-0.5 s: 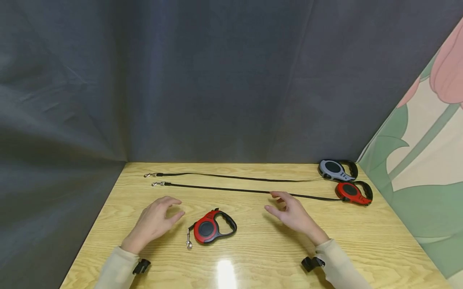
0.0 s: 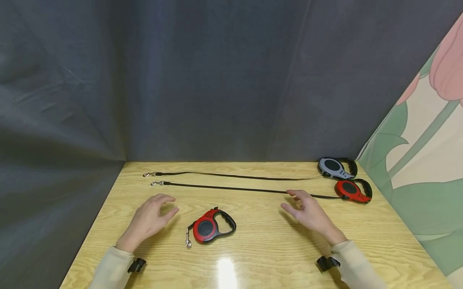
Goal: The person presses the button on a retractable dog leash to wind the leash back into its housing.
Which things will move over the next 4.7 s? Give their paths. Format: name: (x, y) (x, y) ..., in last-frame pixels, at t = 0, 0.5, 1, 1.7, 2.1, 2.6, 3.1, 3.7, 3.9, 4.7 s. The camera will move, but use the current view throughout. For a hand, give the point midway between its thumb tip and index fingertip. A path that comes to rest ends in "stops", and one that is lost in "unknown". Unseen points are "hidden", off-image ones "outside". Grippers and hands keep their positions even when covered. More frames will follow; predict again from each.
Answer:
left hand: (182, 205) (177, 202) (171, 199) (169, 197) (168, 195) (168, 195) (166, 194) (168, 190) (167, 191) (164, 188)
right hand: (289, 198) (303, 196) (316, 193) (338, 192) (352, 192) (357, 198) (360, 204) (359, 208) (358, 208) (357, 201)

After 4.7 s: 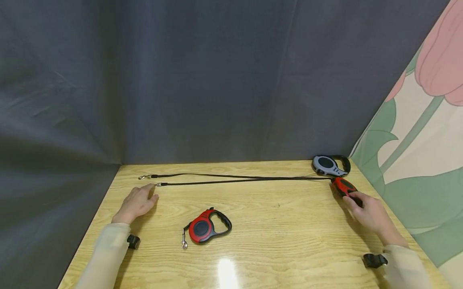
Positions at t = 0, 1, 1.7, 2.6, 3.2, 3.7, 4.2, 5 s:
red retractable dog leash: (347, 191) (340, 192) (331, 194) (347, 190) (350, 191) (350, 190) (351, 189) (340, 191)
left hand: (160, 190) (150, 201) (147, 205) (141, 199) (139, 198) (137, 196) (133, 193) (143, 192)
right hand: (350, 197) (347, 191) (338, 193) (354, 189) (360, 186) (361, 187) (361, 187) (353, 186)

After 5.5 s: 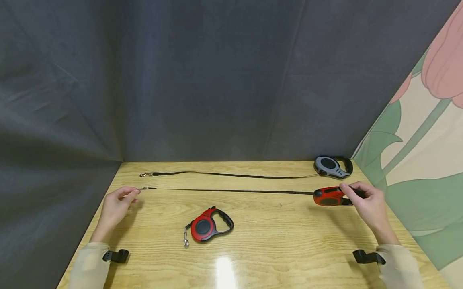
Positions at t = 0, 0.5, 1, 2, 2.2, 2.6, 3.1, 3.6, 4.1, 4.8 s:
red retractable dog leash: (336, 196) (332, 198) (327, 198) (318, 200) (318, 200) (316, 202) (312, 203) (310, 203) (306, 204) (302, 203)
left hand: (143, 191) (142, 190) (147, 191) (155, 197) (155, 197) (155, 198) stops
right hand: (348, 190) (343, 190) (337, 192) (326, 196) (325, 197) (324, 199) (321, 200) (318, 200) (314, 201) (309, 201)

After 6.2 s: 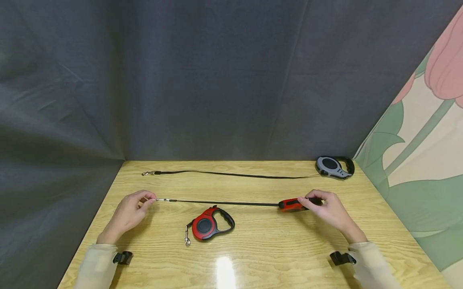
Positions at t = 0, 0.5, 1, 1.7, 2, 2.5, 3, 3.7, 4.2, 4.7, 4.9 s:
red retractable dog leash: (299, 204) (297, 203) (295, 204) (292, 204) (290, 204) (286, 204) (283, 205) (279, 207) (278, 209) (275, 210) (274, 210)
left hand: (160, 200) (161, 201) (163, 202) (166, 203) (167, 204) (170, 204) (171, 204) (174, 206) (176, 207) (179, 207) (179, 208)
right hand: (306, 202) (304, 202) (302, 202) (299, 202) (298, 202) (294, 202) (291, 203) (287, 206) (286, 208) (283, 209) (282, 210)

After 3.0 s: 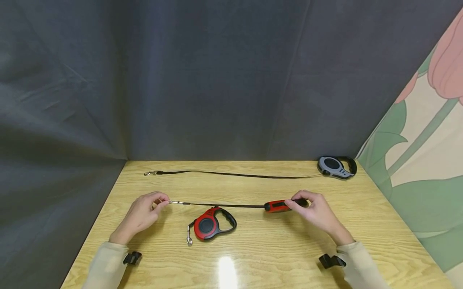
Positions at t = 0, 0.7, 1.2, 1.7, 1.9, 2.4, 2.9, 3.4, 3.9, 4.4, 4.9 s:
red retractable dog leash: (284, 206) (281, 207) (280, 209) (277, 210) (276, 210) (272, 210) (268, 209) (262, 209) (259, 210) (256, 212) (254, 213)
left hand: (174, 203) (176, 206) (178, 207) (181, 207) (181, 208) (182, 209) (186, 211) (190, 213) (197, 214) (200, 215) (204, 216)
right hand: (293, 203) (288, 206) (288, 208) (284, 209) (283, 210) (280, 210) (276, 209) (270, 209) (266, 210) (264, 213) (261, 214)

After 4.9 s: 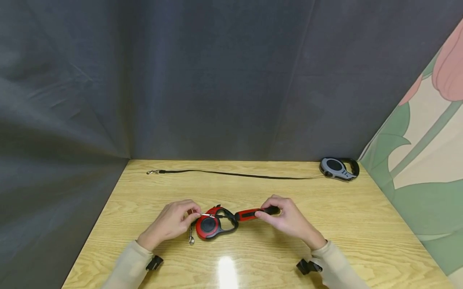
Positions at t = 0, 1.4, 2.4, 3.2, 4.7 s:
red retractable dog leash: (256, 214) (256, 216) (265, 216) (267, 212) (274, 219)
left hand: (206, 216) (218, 218) (238, 220) (264, 216) (268, 226)
right hand: (263, 215) (263, 212) (278, 200) (281, 196) (281, 218)

